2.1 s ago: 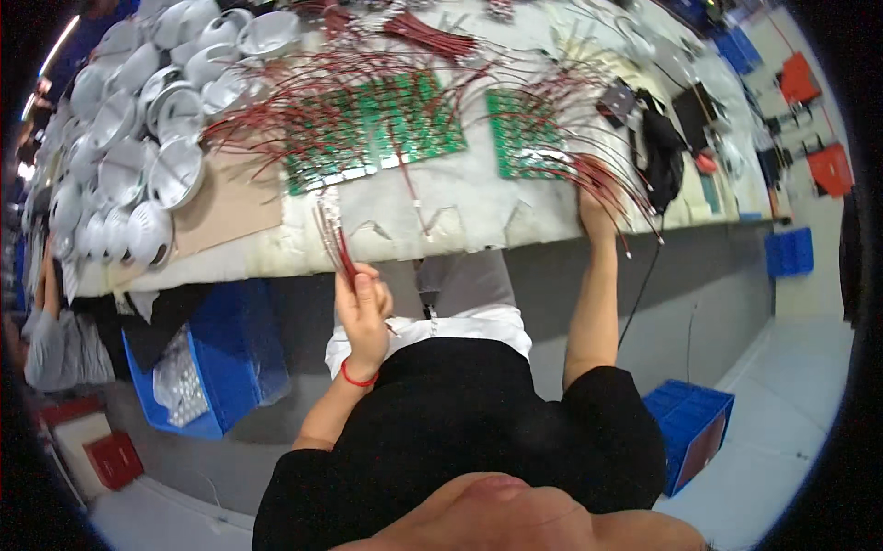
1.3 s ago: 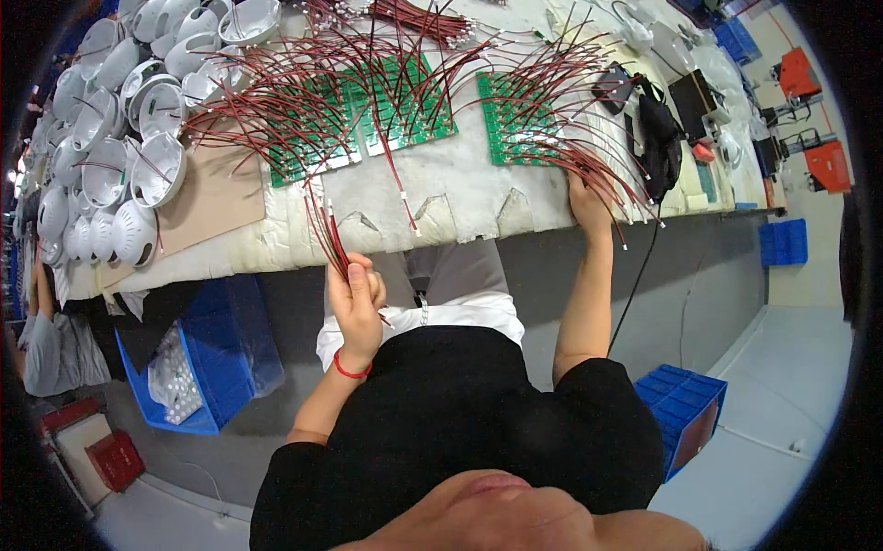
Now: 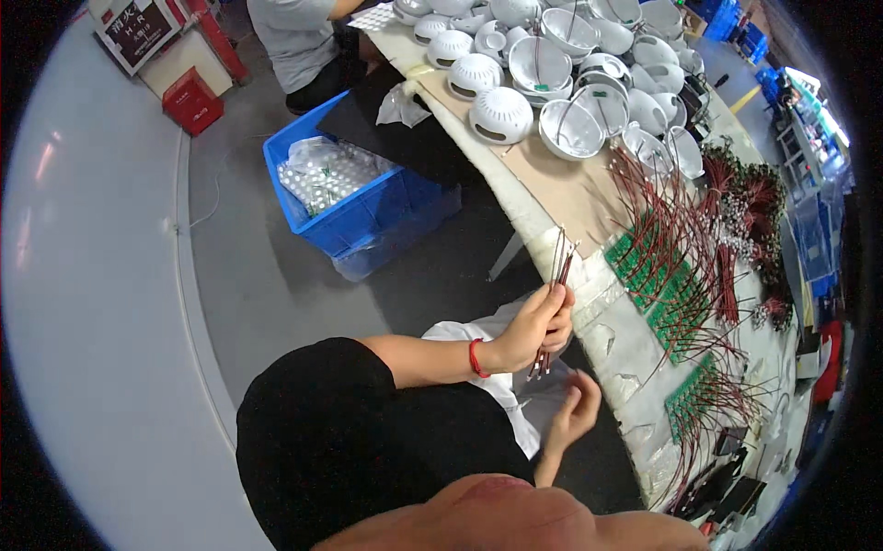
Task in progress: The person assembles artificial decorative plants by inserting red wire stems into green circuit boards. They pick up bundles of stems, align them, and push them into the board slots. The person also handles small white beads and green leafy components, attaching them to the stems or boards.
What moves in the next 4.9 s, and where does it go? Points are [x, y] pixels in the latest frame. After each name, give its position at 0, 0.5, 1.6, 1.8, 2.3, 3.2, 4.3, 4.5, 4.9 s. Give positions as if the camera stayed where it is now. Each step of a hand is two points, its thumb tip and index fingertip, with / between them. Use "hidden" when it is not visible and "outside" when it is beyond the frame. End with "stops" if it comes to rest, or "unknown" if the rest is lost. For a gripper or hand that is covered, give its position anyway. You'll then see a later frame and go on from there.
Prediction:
bundle of red wires: [556, 292] [551, 287] [717, 360] hidden [797, 268] hidden hidden hidden hidden
left hand: [558, 285]/[570, 304] [558, 312]/[571, 317] [584, 346]/[598, 333] [593, 279]/[598, 285] [600, 259]/[601, 263] [602, 261]/[601, 263] [610, 255]/[616, 238] [618, 260]/[623, 245] [622, 261]/[628, 244]
right hand: [577, 385]/[576, 374] [605, 330]/[576, 301] [677, 399]/[674, 385] [781, 463]/[774, 448] [793, 286]/[787, 286] [771, 330]/[768, 322] [663, 338]/[691, 327] [665, 341]/[693, 335] [661, 304]/[676, 293]

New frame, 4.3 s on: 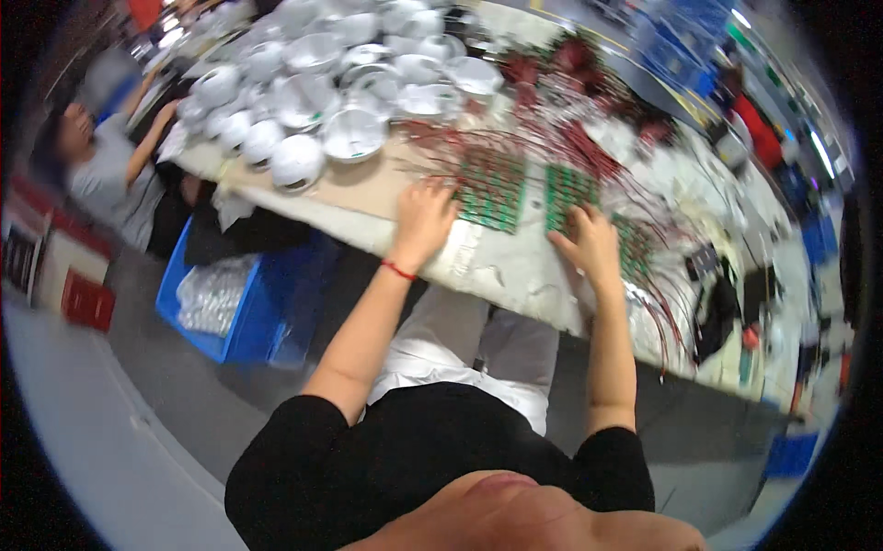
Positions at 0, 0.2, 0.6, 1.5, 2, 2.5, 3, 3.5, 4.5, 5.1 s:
green circuit board panel with red wires: [486, 190] [493, 190] [492, 189] [495, 193] [486, 178] [455, 204] [414, 206] [482, 195] [518, 169] [482, 159]
left hand: [456, 206]/[452, 189] [465, 205]/[462, 190] [468, 204]/[465, 186] [463, 210]/[468, 197] [452, 185]/[437, 155] [426, 175]/[443, 175] [353, 183]/[367, 177] [420, 150]/[436, 149] [512, 130]/[521, 140] [471, 118]/[476, 124]
right hand: [557, 236]/[578, 208] [559, 237]/[581, 214] [535, 211]/[543, 192] [518, 163]/[535, 151] [519, 169]/[527, 150] [482, 192]/[479, 171] [534, 157]/[553, 134] [512, 167]/[522, 134] [547, 149]/[555, 132] [502, 126]/[506, 117]

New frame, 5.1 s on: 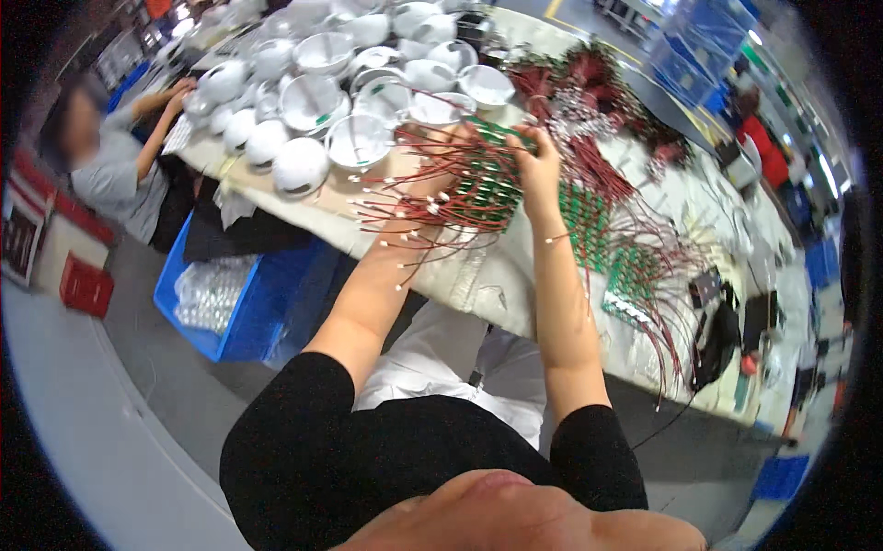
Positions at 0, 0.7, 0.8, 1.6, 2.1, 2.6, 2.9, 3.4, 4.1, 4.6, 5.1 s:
green circuit board panel with red wires: [487, 174] [490, 171] [490, 170] [494, 161] [488, 168] [492, 163] [496, 158] [491, 164] [487, 165] [496, 156] [491, 157]
left hand: [477, 131]/[482, 137] [479, 132]/[483, 132] [481, 133]/[484, 132] [490, 141]/[492, 143] [468, 162]/[486, 146] [480, 149]/[486, 142] [487, 149]/[488, 149] [478, 153]/[487, 147] [456, 143]/[464, 142] [476, 147]/[481, 141] [480, 147]/[486, 143]
right hand: [509, 140]/[513, 131] [509, 140]/[520, 130] [509, 140]/[520, 130] [509, 147]/[522, 141] [506, 151]/[525, 134] [500, 158]/[514, 146] [501, 156]/[523, 146] [518, 168]/[509, 146] [494, 165]/[505, 154] [501, 166]/[521, 155] [497, 168]/[506, 153]

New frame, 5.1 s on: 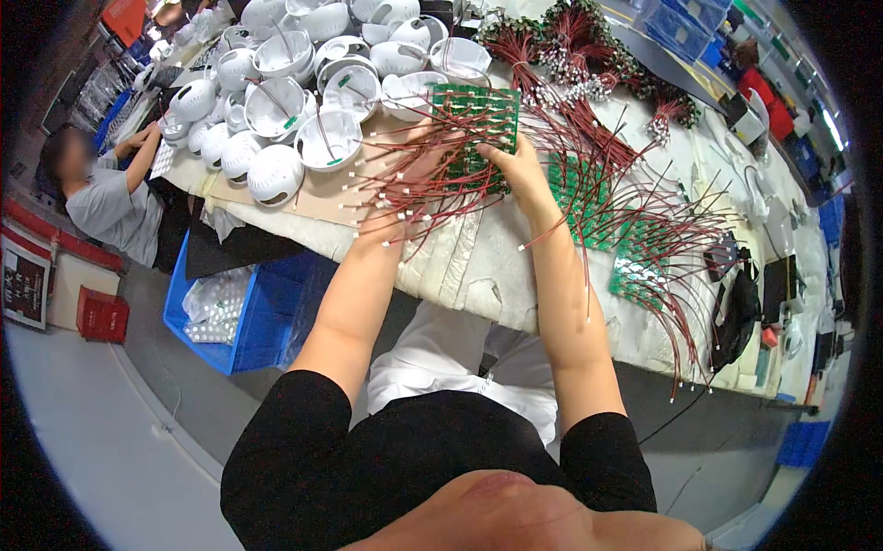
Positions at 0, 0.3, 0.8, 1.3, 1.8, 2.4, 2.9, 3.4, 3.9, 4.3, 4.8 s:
green circuit board panel with red wires: [473, 135] [473, 134] [474, 126] [469, 132] [472, 133] [468, 127] [385, 107] [383, 116] [396, 111] [360, 99] [374, 156]
narrow green circuit board strip with red wires: hidden hidden hidden hidden hidden hidden [520, 125] [541, 120] [510, 140] [519, 136] [520, 139]
left hand: [457, 126]/[464, 121] [447, 136]/[456, 130] [458, 140]/[464, 134] [455, 135]/[463, 132] [446, 152]/[455, 149] [459, 152]/[465, 149] [410, 121]/[414, 121] [387, 117]/[399, 108] [372, 114]/[405, 102] [378, 109]/[376, 106] [373, 177]/[383, 155]
right hand: [481, 146]/[490, 128] [485, 147]/[485, 136] [480, 152]/[499, 139] [483, 150]/[484, 138] [476, 163]/[492, 138] [475, 151]/[494, 139] [505, 139]/[507, 129] [531, 136]/[531, 126] [516, 135]/[528, 135] [525, 132]/[532, 136] [526, 144]/[532, 154]

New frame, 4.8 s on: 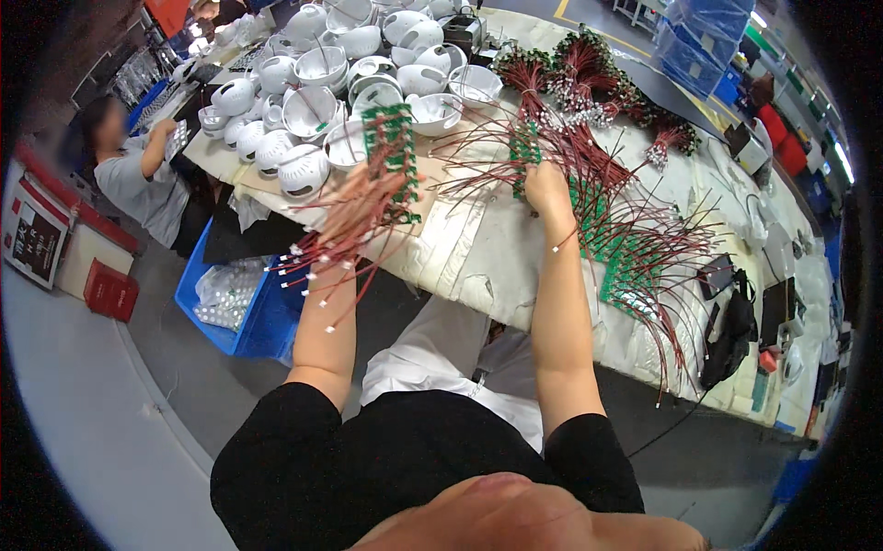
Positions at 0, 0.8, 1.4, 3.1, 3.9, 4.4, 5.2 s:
green circuit board panel with red wires: [392, 160] [430, 166] [435, 166] [458, 161] [459, 160] [449, 160] [426, 152]
left hand: [389, 176]/[400, 160] [437, 175]/[442, 164] [422, 149]/[434, 151] [454, 156]/[458, 152] [455, 157]/[454, 152] [444, 165]/[445, 163] [429, 162]/[437, 168]
right hand: [529, 163]/[535, 173] [461, 161]/[452, 150] [466, 151]/[462, 140] [472, 157]/[471, 148] [463, 164]/[465, 158] [457, 170]/[458, 162] [433, 172]/[441, 162]

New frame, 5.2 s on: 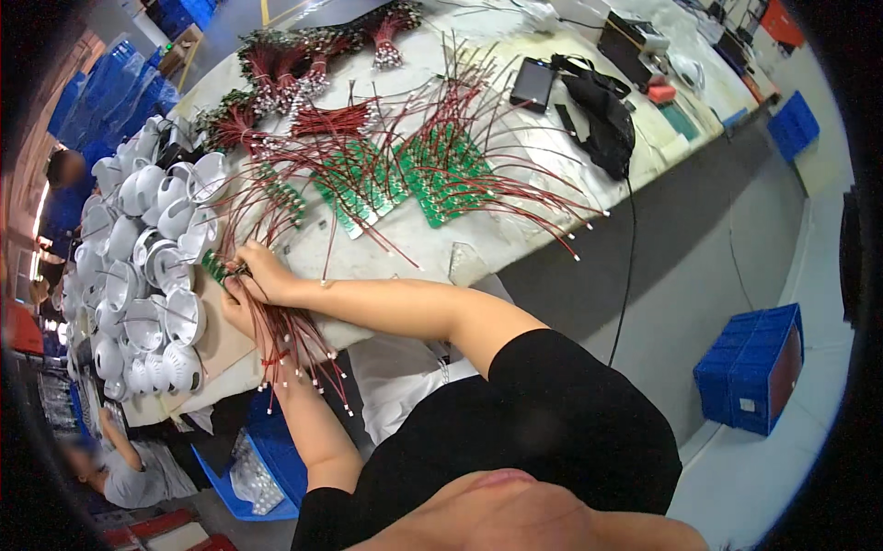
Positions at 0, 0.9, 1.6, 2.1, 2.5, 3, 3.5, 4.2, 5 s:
green circuit board panel with red wires: [222, 270] [232, 275] [227, 278] [212, 291] [210, 319] [236, 298] [235, 295] [218, 343] [239, 310]
left hand: [229, 275]/[241, 269] [224, 278]/[240, 261] [221, 278]/[234, 259] [211, 292]/[220, 271] [211, 316]/[207, 294] [253, 287]/[250, 290] [254, 291]/[246, 292] [234, 324]/[233, 326] [262, 315]/[257, 319]
right hand: [241, 275]/[238, 263] [262, 274]/[257, 266] [267, 280]/[258, 269] [271, 282]/[269, 271] [287, 291]/[279, 280] [269, 281]/[262, 272] [265, 286]/[254, 275] [269, 285]/[266, 278] [274, 303]/[266, 299]

